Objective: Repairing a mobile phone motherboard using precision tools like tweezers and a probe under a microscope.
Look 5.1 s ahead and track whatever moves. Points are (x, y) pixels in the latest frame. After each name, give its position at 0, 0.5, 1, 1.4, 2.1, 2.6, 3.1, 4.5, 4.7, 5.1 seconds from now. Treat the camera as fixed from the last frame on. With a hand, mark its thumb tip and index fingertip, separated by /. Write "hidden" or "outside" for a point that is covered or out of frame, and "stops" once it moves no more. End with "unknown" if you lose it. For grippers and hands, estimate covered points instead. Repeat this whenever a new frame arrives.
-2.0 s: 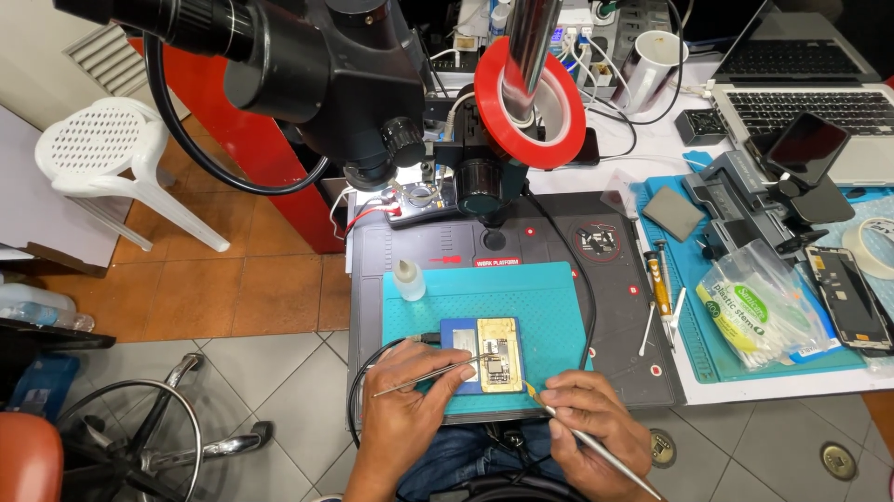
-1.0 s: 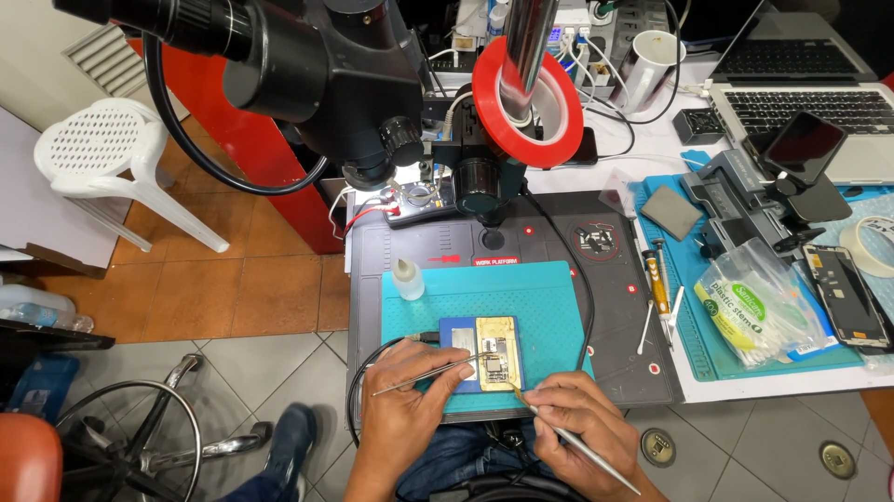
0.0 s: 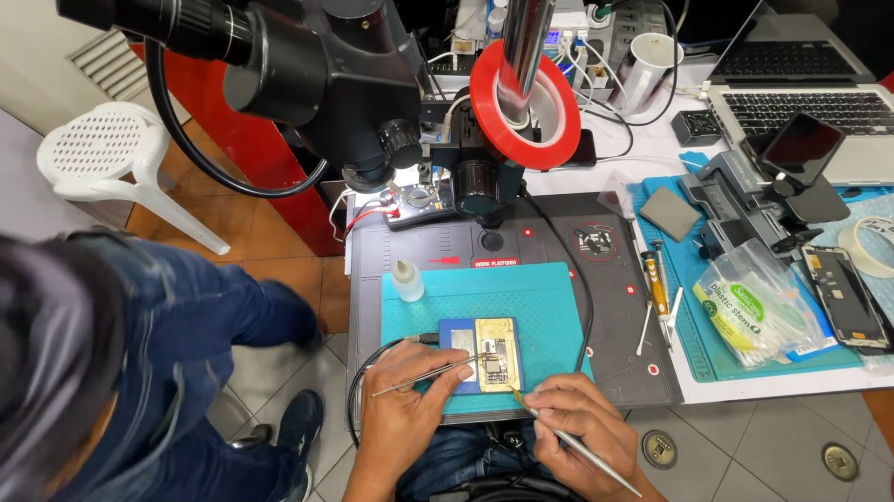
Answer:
silver precision knife with brass tip: (573, 442) (572, 442) (572, 442) (573, 444) (573, 444) (574, 444) (575, 445) (546, 337) (534, 328) (544, 335)
left hand: (469, 368)/(468, 356) (468, 368)/(468, 356) (468, 368)/(468, 357) (467, 368)/(468, 357) (466, 369)/(465, 356) (466, 368)/(465, 356) (467, 368)/(465, 356) (456, 365)/(454, 353) (452, 362)/(452, 349) (460, 362)/(457, 346)
right hand: (538, 422)/(540, 410) (538, 422)/(541, 411) (538, 422)/(541, 412) (538, 423)/(540, 411) (537, 425)/(540, 412) (538, 424)/(539, 410) (537, 427)/(541, 412) (514, 404)/(522, 315) (509, 402)/(509, 306) (488, 410)/(533, 309)

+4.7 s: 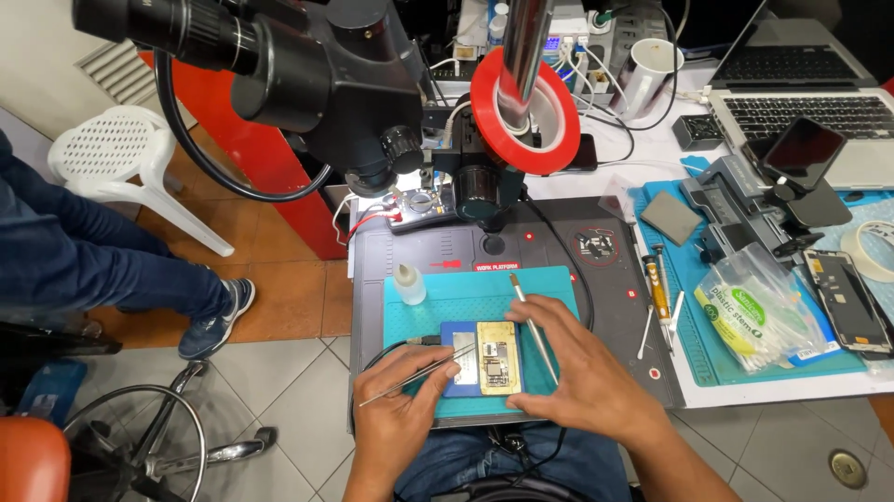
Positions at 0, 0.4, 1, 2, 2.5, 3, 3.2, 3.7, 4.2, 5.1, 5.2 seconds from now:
metal tweezers: (416, 376) (424, 378) stops
silver precision knife with brass tip: (535, 332) (545, 339) (572, 389) (557, 426) (560, 429) (559, 434) (559, 433) (558, 433) (571, 425) (577, 413) (577, 413)
left hand: (453, 365)/(453, 353) (461, 366)/(459, 349) (463, 365)/(463, 349) (470, 367)/(471, 348) (472, 365)/(472, 349) (464, 369)/(464, 352) stops
right hand: (510, 406)/(510, 310) (489, 414)/(534, 313) (523, 435)/(555, 363) (539, 423)/(546, 412) (538, 421)/(548, 411) (537, 421)/(551, 416) (537, 423)/(549, 417) (534, 422)/(547, 413) (547, 412)/(549, 404) (553, 398)/(552, 393) (554, 397)/(552, 393)

